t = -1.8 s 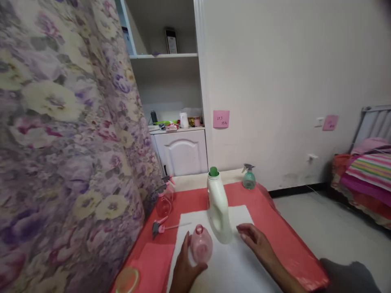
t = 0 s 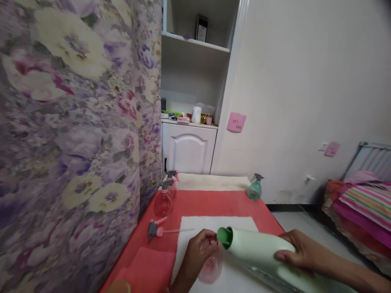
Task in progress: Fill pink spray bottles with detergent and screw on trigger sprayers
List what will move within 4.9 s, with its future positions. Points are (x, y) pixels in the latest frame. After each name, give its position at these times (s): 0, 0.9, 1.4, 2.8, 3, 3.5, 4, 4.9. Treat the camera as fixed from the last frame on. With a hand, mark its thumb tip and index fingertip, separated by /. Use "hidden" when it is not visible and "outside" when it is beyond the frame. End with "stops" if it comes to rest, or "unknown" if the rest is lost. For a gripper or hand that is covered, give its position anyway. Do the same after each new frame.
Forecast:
white detergent jug with green spout: (275, 257) (281, 256) (282, 254) (283, 251) (283, 251) (283, 250) stops
right hand: (275, 256)/(286, 263) (270, 248)/(278, 252) (271, 247)/(279, 248) (269, 245)/(279, 245) (270, 248)/(278, 246) (270, 246)/(278, 245) (268, 246)/(281, 245) (268, 247)/(282, 245)

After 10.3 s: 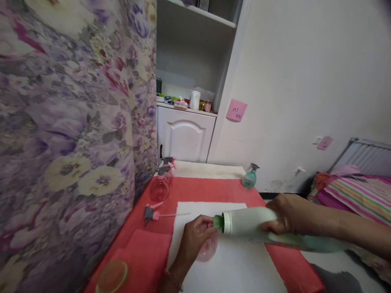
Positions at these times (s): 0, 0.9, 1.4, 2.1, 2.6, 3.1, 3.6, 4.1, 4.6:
white detergent jug with green spout: (277, 228) (276, 228) (276, 228) (276, 227) (277, 232) (274, 242) (246, 206) (228, 197) (229, 196)
left hand: (215, 229)/(215, 224) (216, 229)/(216, 224) (216, 229)/(215, 224) (216, 229)/(215, 223) (215, 228)/(215, 223) (215, 229)/(214, 223) (211, 232)/(213, 221) (210, 232)/(210, 221) (196, 241)/(193, 218)
right hand: (263, 228)/(274, 223) (263, 227)/(276, 223) (263, 227)/(276, 224) (262, 225)/(276, 223) (264, 229)/(275, 227) (265, 235)/(276, 239) (257, 188)/(266, 208) (238, 196)/(238, 207) (252, 251)/(251, 243)

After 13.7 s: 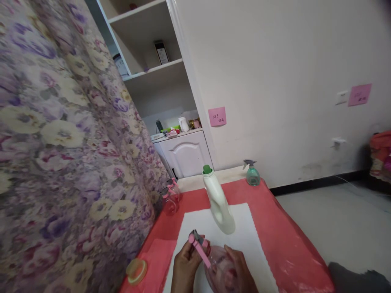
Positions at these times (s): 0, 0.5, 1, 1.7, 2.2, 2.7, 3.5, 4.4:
left hand: (209, 249)/(204, 237) (210, 250)/(205, 239) (212, 250)/(206, 238) (210, 246)/(207, 241) (210, 246)/(208, 242) (209, 239)/(206, 241) (204, 241)/(203, 233) (205, 241)/(205, 236)

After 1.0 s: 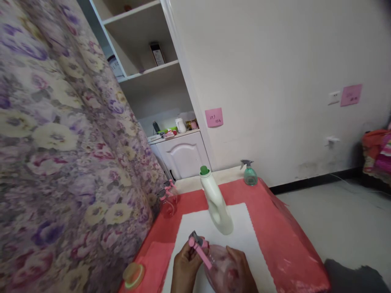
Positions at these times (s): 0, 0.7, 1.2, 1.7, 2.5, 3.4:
pink and grey trigger sprayer: (198, 244) (196, 244) (192, 243) stops
left hand: (210, 252)/(203, 239) (208, 248)/(204, 243) (207, 248)/(205, 244) (207, 241)/(203, 242) (201, 243)/(200, 235) (202, 242)/(202, 237)
right hand: (218, 278)/(229, 249) (219, 283)/(226, 248) outside/(223, 256) unknown

